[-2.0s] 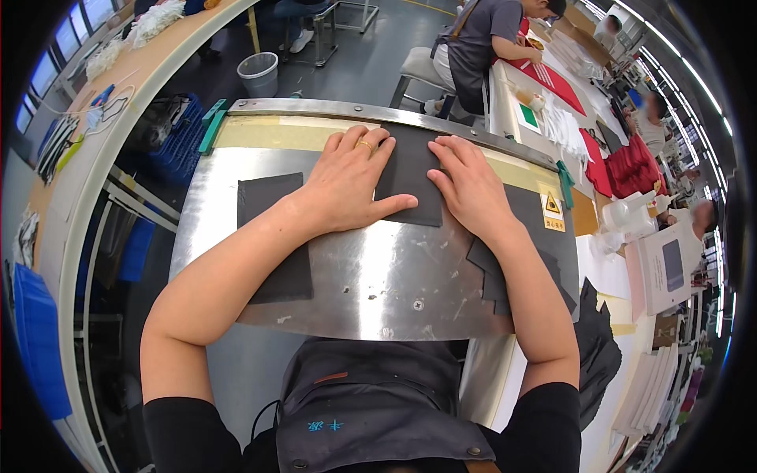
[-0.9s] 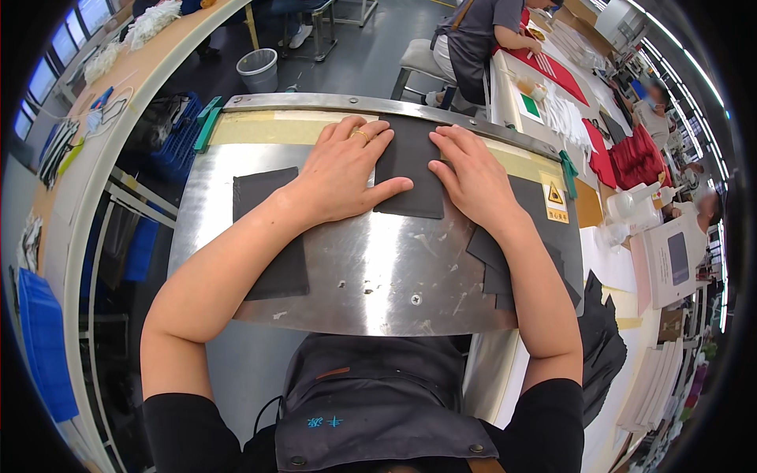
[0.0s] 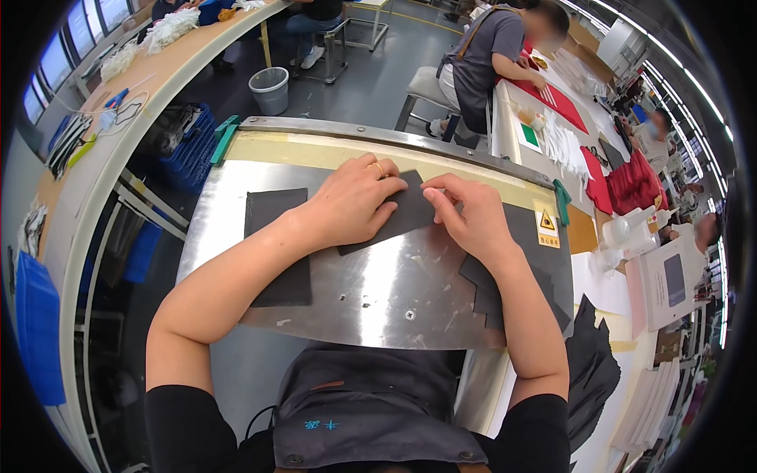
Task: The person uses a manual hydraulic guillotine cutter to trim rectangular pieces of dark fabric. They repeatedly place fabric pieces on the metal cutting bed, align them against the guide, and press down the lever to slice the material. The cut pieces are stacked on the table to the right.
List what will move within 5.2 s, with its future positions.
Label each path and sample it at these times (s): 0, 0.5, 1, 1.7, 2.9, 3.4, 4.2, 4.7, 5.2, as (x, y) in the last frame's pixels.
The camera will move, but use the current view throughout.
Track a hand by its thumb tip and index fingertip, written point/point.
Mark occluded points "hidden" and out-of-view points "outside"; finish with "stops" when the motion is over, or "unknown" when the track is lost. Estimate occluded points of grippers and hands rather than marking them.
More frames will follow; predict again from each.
dark rectangular fabric piece: (395, 213) (408, 195) (413, 189) (413, 190) (410, 182) (411, 168) (410, 170) (470, 190) hidden
dark rectangular fabric piece: (278, 234) (278, 234) (278, 234) (278, 234) (278, 234) (278, 234) (278, 234) (278, 234) (323, 232)
left hand: (390, 215)/(393, 195) (386, 197)/(393, 177) (390, 196)/(391, 162) (392, 198)/(391, 161) (397, 208)/(379, 162) (394, 201)/(383, 157) (389, 196)/(381, 158) (340, 165)/(306, 169) (345, 242)/(354, 204)
right hand: (429, 199)/(430, 193) (431, 200)/(430, 171) (433, 195)/(437, 165) (434, 194)/(436, 166) (445, 182)/(446, 152) (437, 198)/(442, 167) (433, 196)/(437, 180) (515, 205)/(522, 200) (472, 260)/(467, 232)

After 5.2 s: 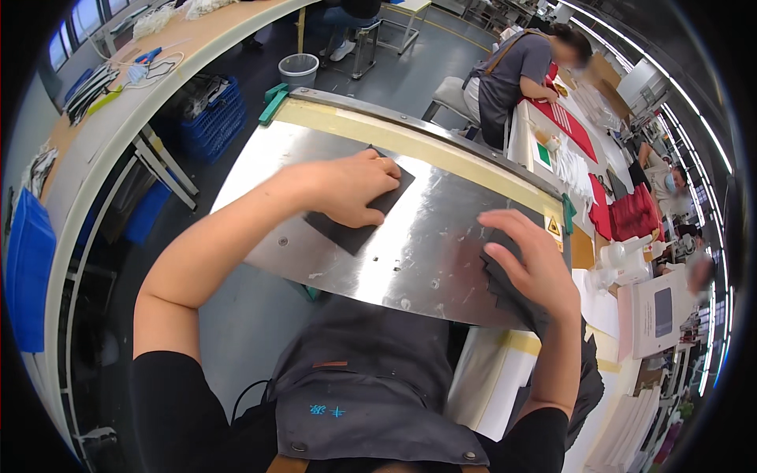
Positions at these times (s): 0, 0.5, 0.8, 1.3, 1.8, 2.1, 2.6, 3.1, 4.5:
dark rectangular fabric piece: (360, 203) (433, 183) (442, 183) (442, 182) (439, 183) (429, 186) (444, 179) (445, 181) (449, 163)
left hand: (378, 216)/(390, 184) (425, 189)/(421, 152) (432, 191)/(429, 152) (431, 188)/(427, 149) (429, 185)/(426, 153) (424, 205)/(445, 206) (428, 180)/(430, 154) (427, 179)/(428, 149) (433, 186)/(419, 151)
right hand: (493, 247)/(491, 222) (452, 191)/(457, 163) (462, 191)/(465, 165) (460, 188)/(464, 163) (460, 189)/(463, 173) (463, 188)/(457, 176) (457, 195)/(462, 167) (456, 194)/(466, 164) (471, 188)/(473, 164)

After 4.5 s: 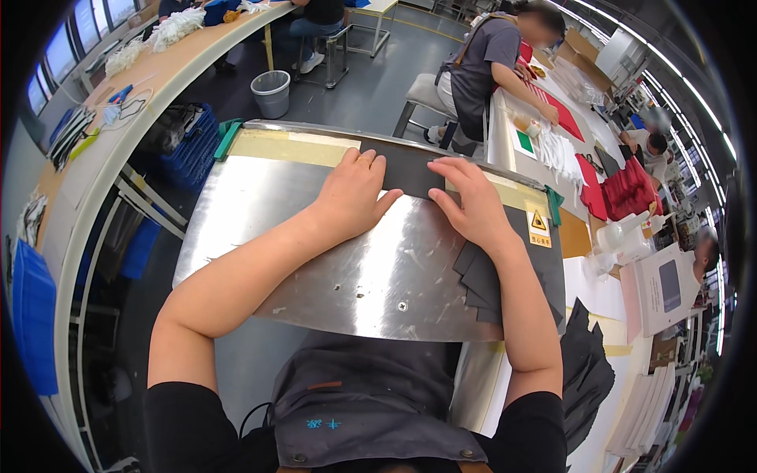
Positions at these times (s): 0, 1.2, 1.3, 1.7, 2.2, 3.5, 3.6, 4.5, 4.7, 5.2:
dark rectangular fabric piece: (408, 170) (408, 172) (407, 174) (411, 167) (419, 243) (426, 258) (429, 253) (406, 259) (402, 265) (407, 269)
left hand: (396, 197)/(377, 162) (388, 200)/(381, 162) (387, 199)/(379, 162) (385, 183)/(383, 155) (387, 303)/(393, 267) (385, 296)/(385, 244) (380, 293)/(382, 245) (382, 318)/(381, 278) (386, 325)/(383, 277) (390, 329)/(382, 278)
right hand: (436, 193)/(436, 167) (429, 197)/(437, 170) (428, 196)/(435, 175) (438, 180)/(446, 177) (443, 257)/(443, 228) (467, 239)/(448, 221) (482, 236)/(465, 215) (418, 274)/(400, 246) (412, 266)/(390, 240) (425, 262)/(399, 240)

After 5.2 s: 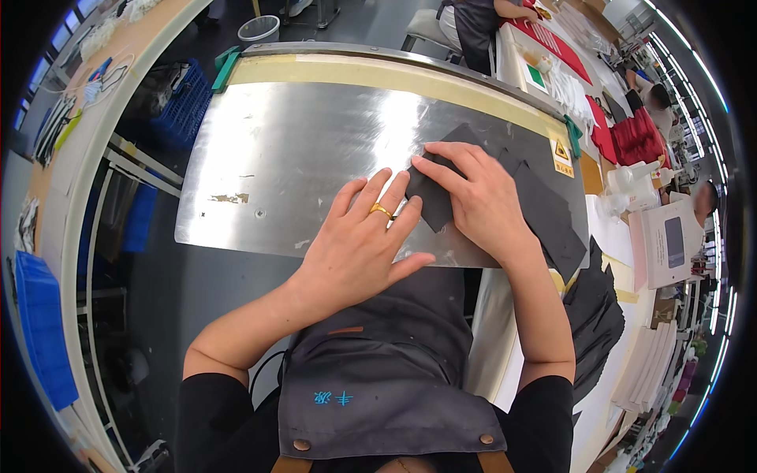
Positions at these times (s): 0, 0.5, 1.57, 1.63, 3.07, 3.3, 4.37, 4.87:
dark rectangular fabric piece: (434, 192) (435, 191) (395, 176) (394, 176) hidden hidden hidden hidden
stack of dark fabric pieces: (541, 210) (541, 210) (541, 210) (541, 210) (500, 191) (514, 201) (553, 361) (547, 374)
left hand: (421, 258)/(410, 201) (422, 257)/(410, 201) (366, 253)/(362, 218) (365, 245)/(367, 204) (478, 158)/(473, 133) (517, 186)/(520, 153) (471, 232)/(489, 205) (467, 231)/(489, 205)
right hand: (453, 184)/(426, 160) (462, 174)/(436, 152) (382, 153)/(372, 117) (386, 154)/(378, 111) (549, 212)/(574, 194) (542, 218)/(562, 200) (563, 384)/(579, 367) (544, 449)/(533, 456)

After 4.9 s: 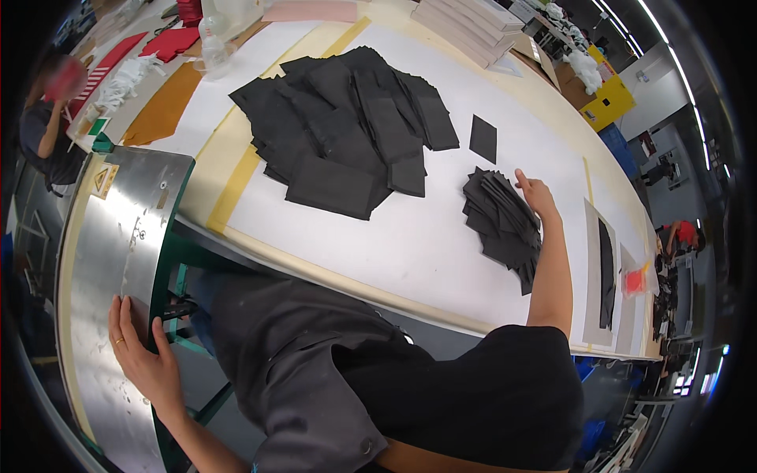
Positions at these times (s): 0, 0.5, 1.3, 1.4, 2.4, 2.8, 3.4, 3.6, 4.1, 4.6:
dark rectangular fabric piece: (483, 138) (481, 133) (126, 238) (113, 257) (105, 301) (103, 284) (102, 285) (104, 286) (103, 295) (123, 308)
left hand: (146, 320)/(124, 298) (147, 326)/(121, 302) (86, 362)/(63, 350) (74, 366)/(54, 356) (89, 336)/(71, 327) (90, 320)/(71, 315) (94, 320)/(71, 315) (95, 320)/(71, 315) (94, 325)/(74, 319) (93, 346)/(86, 318)
right hand: (511, 175)/(518, 184) (479, 146)/(498, 147) (94, 250)/(63, 204) (79, 279)/(46, 249) (91, 308)/(74, 299) (86, 289)/(71, 283) (83, 288)/(70, 281) (83, 287)/(71, 281) (82, 294)/(73, 286) (87, 276)/(76, 291)

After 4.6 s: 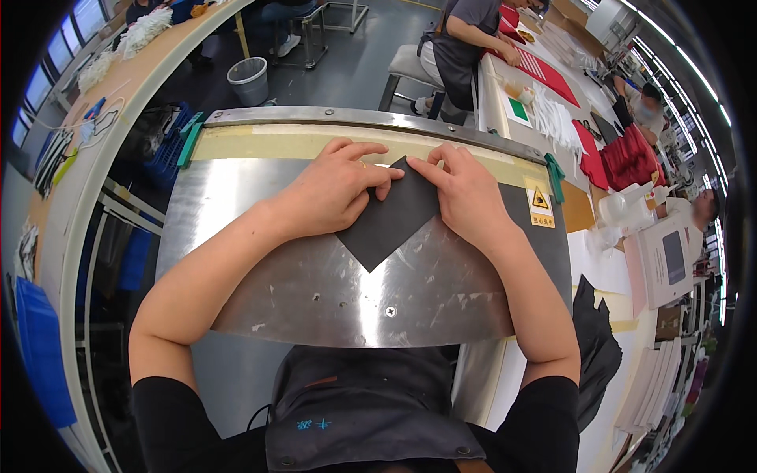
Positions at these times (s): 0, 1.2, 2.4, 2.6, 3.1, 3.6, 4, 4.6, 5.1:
dark rectangular fabric piece: (388, 213) (388, 191) (401, 153) (400, 153) (398, 155) (397, 154) (397, 160) (401, 196) (412, 195)
left hand: (358, 193)/(392, 182) (359, 192)/(380, 183) (368, 190)/(367, 146) (367, 190)/(365, 146) (371, 195)/(358, 143) (370, 198)/(359, 142) (368, 201)/(358, 145) (395, 233)/(394, 170) (374, 182)/(367, 149)
right hand: (440, 183)/(418, 163) (437, 177)/(424, 152) (432, 179)/(436, 149) (432, 179)/(436, 150) (428, 185)/(437, 153) (428, 186)/(436, 152) (425, 190)/(434, 155) (413, 189)/(413, 153) (433, 184)/(438, 145)

